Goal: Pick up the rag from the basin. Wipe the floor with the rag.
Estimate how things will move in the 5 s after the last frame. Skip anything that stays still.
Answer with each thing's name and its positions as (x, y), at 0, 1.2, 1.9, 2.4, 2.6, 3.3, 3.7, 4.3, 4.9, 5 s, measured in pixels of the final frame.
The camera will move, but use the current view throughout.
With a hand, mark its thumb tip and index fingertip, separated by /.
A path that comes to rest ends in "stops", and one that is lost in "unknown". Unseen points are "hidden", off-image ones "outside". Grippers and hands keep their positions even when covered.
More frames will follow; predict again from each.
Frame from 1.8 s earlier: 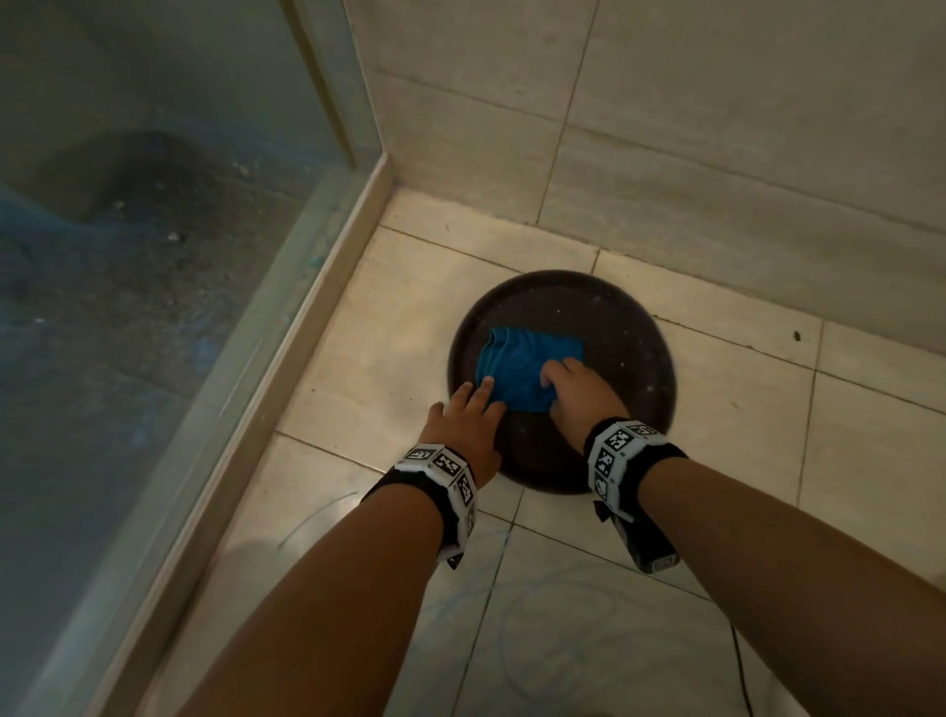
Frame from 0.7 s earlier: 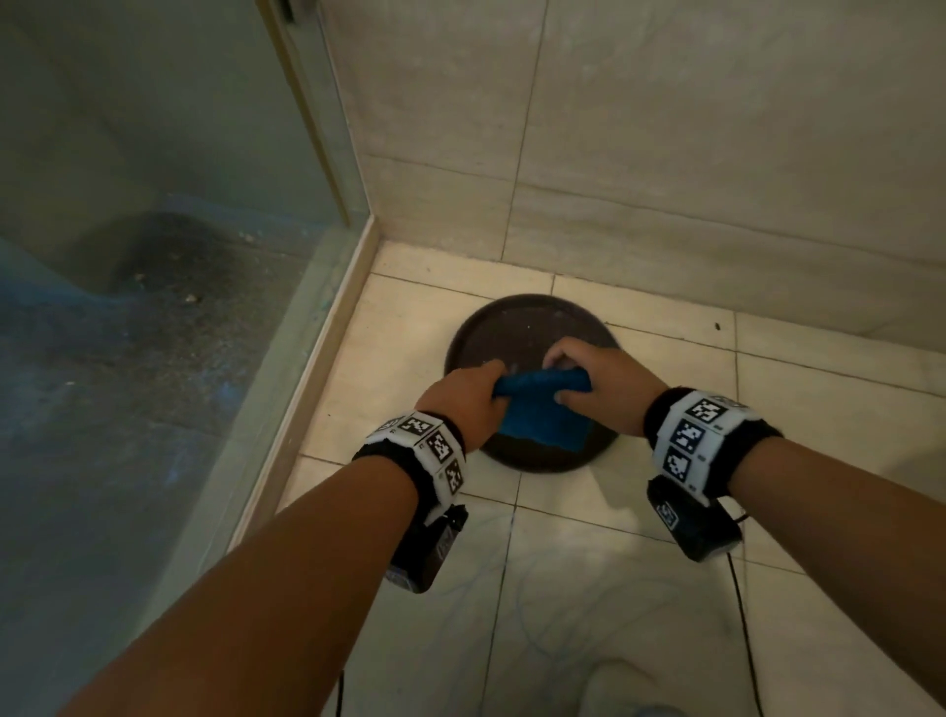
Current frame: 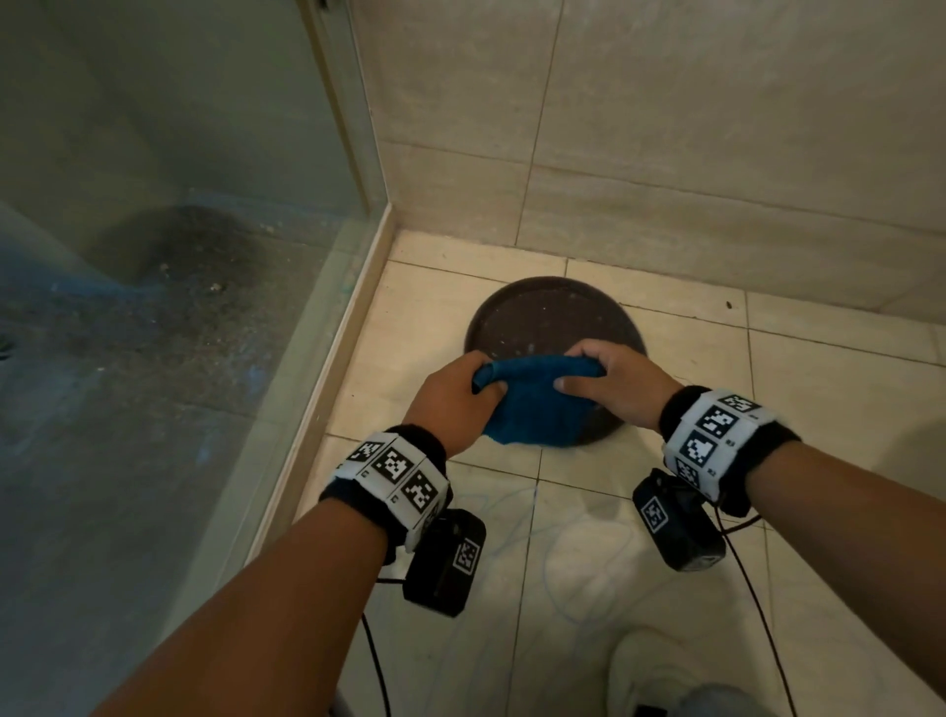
blue rag: (537, 398) (559, 386) hidden hidden outside (408, 620) (384, 594) (394, 534) (350, 535) (369, 505)
left hand: (497, 377)/(496, 380) (493, 426)/(504, 373) unknown
right hand: (552, 379)/(557, 373) (589, 381)/(560, 312) unknown

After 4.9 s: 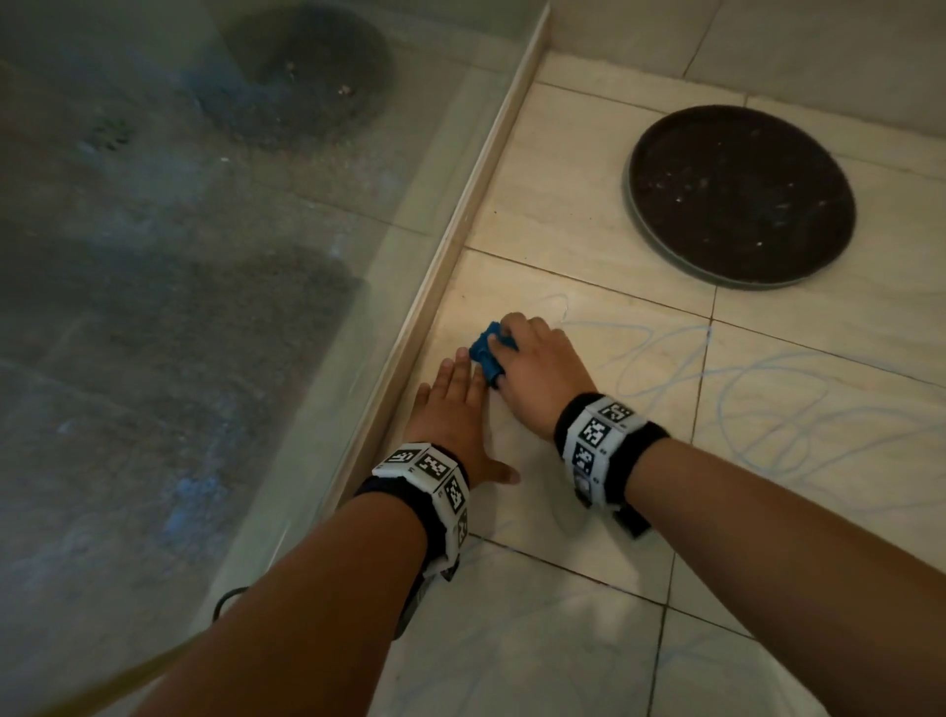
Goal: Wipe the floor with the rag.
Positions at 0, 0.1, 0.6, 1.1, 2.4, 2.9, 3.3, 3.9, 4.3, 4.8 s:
blue rag: (494, 350) (513, 326) (513, 322) (491, 342) (563, 323) (533, 351) (527, 360) (539, 367) (531, 396) (534, 389)
left hand: (519, 473)/(477, 354) (518, 472)/(479, 355) (517, 473)/(479, 353) (519, 472)/(479, 353) (518, 475)/(480, 354) (518, 473)/(480, 355) (518, 473)/(480, 354) (517, 476)/(481, 356) (517, 496)/(465, 372) (489, 530)/(441, 400)
right hand: (502, 373)/(493, 341) (533, 351)/(513, 321) (495, 331)/(504, 315) (501, 345)/(482, 326) (575, 326)/(556, 303) (530, 355)/(536, 346) (518, 364)/(542, 353) (542, 372)/(541, 354) (541, 397)/(533, 381) (527, 390)/(544, 380)

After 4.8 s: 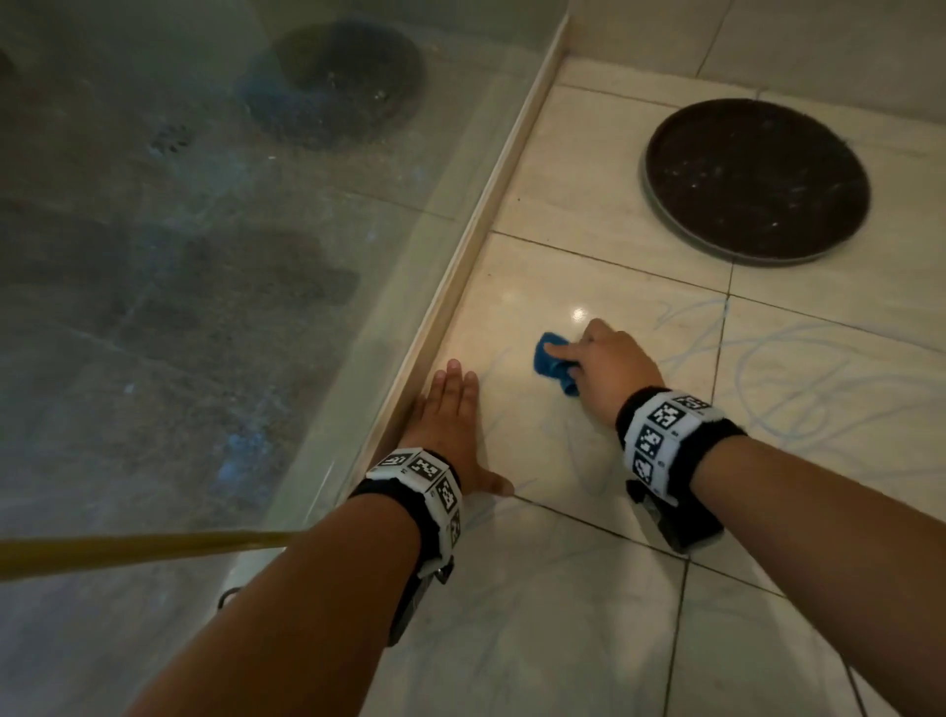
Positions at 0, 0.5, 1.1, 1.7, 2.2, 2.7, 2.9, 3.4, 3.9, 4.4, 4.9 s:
blue rag: (556, 359) (533, 340) (581, 371) (560, 428) (571, 436) (637, 406) (583, 500) (655, 418) (663, 333) (605, 363) (661, 303)
left hand: (514, 487)/(468, 367) (513, 486)/(466, 367) (541, 466)/(495, 337) (539, 484)/(531, 346) (538, 484)/(530, 346) (538, 486)/(531, 347) (539, 485)/(531, 346) (577, 462)/(582, 332) (588, 466)/(583, 332) stops
right hand: (549, 359)/(566, 352) (523, 329)/(554, 335) (577, 373)/(579, 358) (569, 444)/(544, 410) (577, 450)/(568, 419) (644, 406)/(629, 388) (576, 507)/(580, 488) (677, 418)/(644, 399) (658, 339)/(668, 327) (614, 375)/(600, 352) (658, 311)/(659, 291)

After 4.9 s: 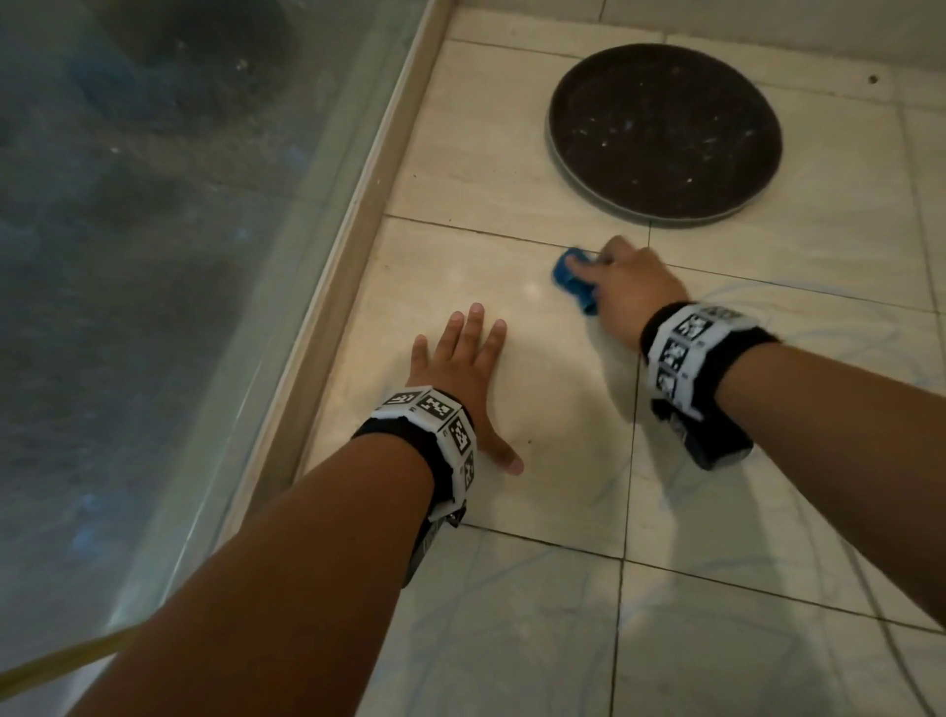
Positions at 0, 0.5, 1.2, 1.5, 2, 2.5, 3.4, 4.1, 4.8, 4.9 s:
blue rag: (576, 278) (587, 281) (583, 306) (582, 329) (570, 327) (503, 399) (615, 441) (604, 384) (511, 457) (522, 453)
left hand: (514, 468)/(497, 318) (514, 467)/(497, 318) (515, 468)/(498, 319) (514, 465)/(493, 318) (499, 518)/(480, 360) (501, 504)/(464, 350) (483, 512)/(450, 351) (494, 532)/(480, 370) (489, 510)/(465, 398) (493, 494)/(499, 405)
right hand: (573, 288)/(575, 265) (584, 296)/(580, 270) (584, 321)/(576, 299) (579, 339)/(577, 314) (585, 338)/(559, 302) (529, 412)/(477, 373) (642, 457)/(601, 418) (616, 396)/(598, 362) (546, 430)/(508, 392) (578, 426)/(558, 369)

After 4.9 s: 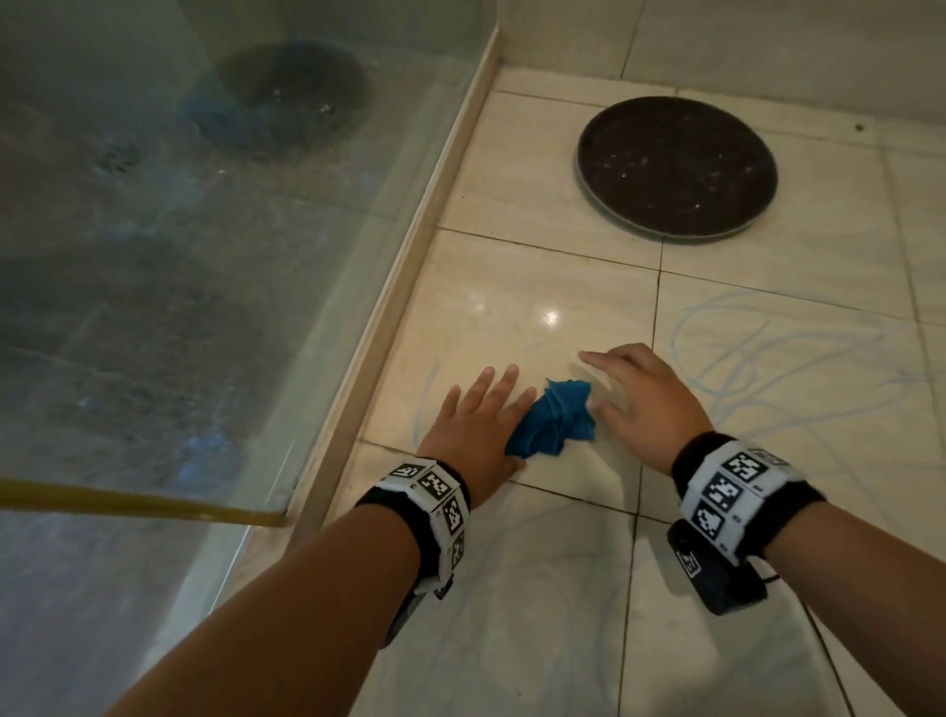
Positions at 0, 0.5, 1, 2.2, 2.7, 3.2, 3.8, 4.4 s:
blue rag: (551, 418) (492, 385) (449, 380) (443, 366) (493, 369) (622, 422) (599, 401) (647, 346)
left hand: (525, 452)/(532, 378) (502, 405)/(521, 362) (465, 412)/(483, 361) (439, 400)/(466, 349) (488, 405)/(515, 351) (601, 431)/(627, 404) (570, 451)/(556, 332) (580, 459)/(570, 337)
right hand: (599, 398)/(582, 351) (616, 413)/(597, 365) (536, 419)/(546, 357) (552, 425)/(560, 347) (561, 429)/(576, 351) (643, 418)/(613, 365) (611, 430)/(579, 398) (666, 361)/(635, 336)

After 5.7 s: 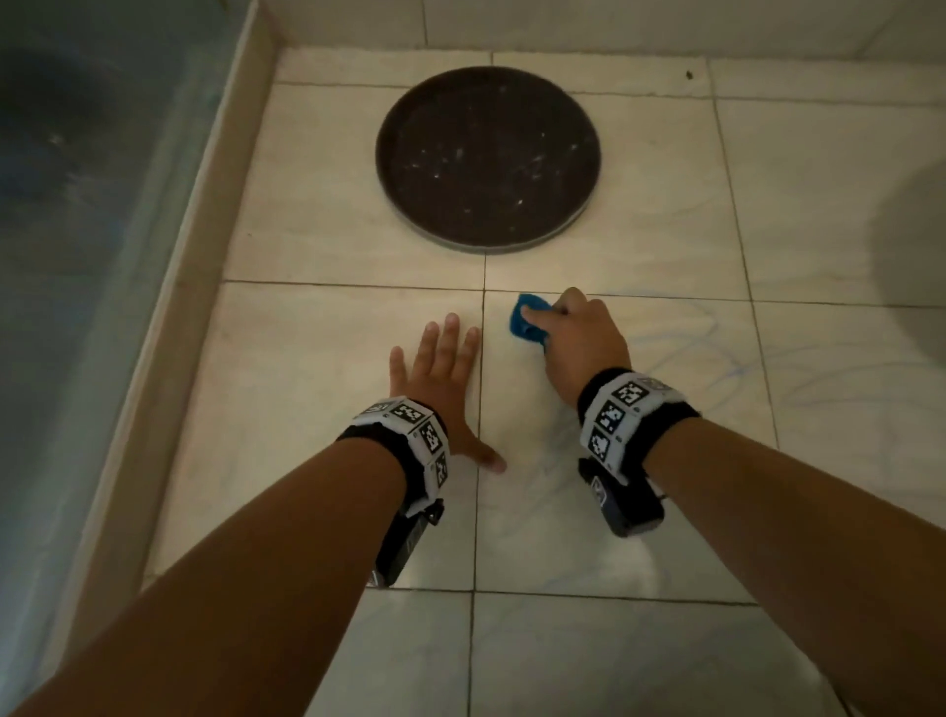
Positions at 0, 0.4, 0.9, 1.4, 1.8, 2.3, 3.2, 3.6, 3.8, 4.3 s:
blue rag: (531, 318) (517, 327) (575, 291) (592, 314) (573, 328) (542, 406) (571, 374) (569, 398) (498, 514) (543, 465)
left hand: (500, 468)/(471, 329) (499, 467)/(470, 327) (498, 467)/(472, 327) (499, 467)/(471, 327) (499, 468)/(471, 326) (499, 490)/(480, 348) (484, 521)/(479, 370) (488, 528)/(485, 374) (488, 551)/(491, 394) (485, 554)/(492, 395)
right hand: (539, 336)/(526, 308) (528, 344)/(510, 315) (577, 297)/(572, 279) (609, 333)/(587, 301) (584, 346)/(566, 319) (552, 407)/(531, 390) (576, 375)/(567, 364) (582, 405)/(569, 384) (514, 527)/(470, 502) (562, 471)/(524, 451)

